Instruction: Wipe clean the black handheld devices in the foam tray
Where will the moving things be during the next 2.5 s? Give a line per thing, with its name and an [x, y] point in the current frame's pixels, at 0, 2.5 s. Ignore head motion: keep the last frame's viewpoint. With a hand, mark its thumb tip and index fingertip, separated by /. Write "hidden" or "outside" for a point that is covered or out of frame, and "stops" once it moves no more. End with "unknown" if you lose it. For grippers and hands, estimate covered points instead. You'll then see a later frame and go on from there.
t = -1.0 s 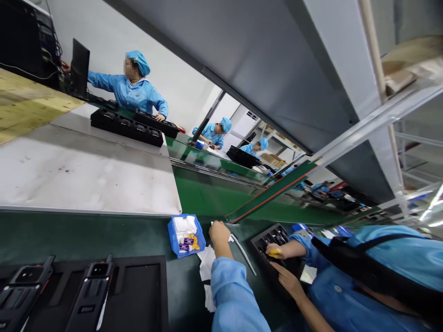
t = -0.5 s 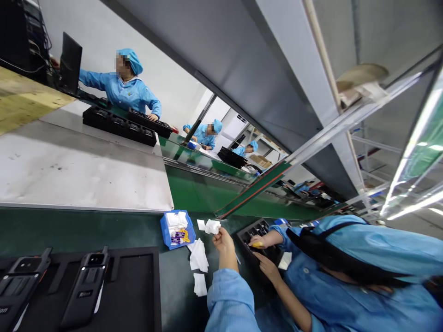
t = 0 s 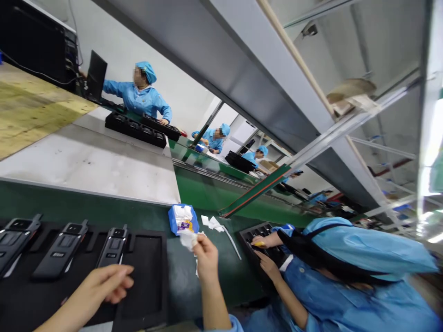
crumpled white wipe: [188, 240] [129, 280]
right hand: [193, 238]/[193, 240] [202, 228]/[202, 230]

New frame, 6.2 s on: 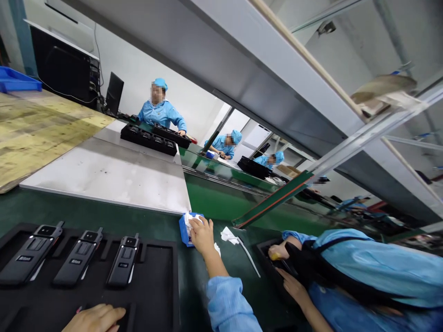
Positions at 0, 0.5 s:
right hand: [193, 230]/[187, 221] [225, 281]/[223, 281]

